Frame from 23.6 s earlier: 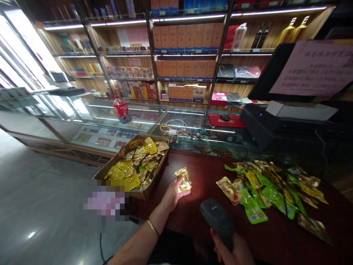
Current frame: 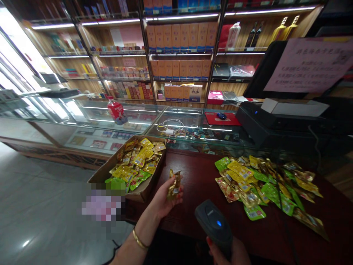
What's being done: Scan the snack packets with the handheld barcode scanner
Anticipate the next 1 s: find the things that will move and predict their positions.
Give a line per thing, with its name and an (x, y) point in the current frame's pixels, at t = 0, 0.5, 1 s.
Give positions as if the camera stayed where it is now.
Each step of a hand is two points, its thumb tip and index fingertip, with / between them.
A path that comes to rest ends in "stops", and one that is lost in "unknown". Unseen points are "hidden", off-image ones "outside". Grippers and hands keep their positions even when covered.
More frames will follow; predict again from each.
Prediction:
gold foil snack packet: (175, 184) (179, 186) (190, 188)
left hand: (175, 176)/(182, 178) (178, 177)/(185, 174) (189, 180)/(193, 178)

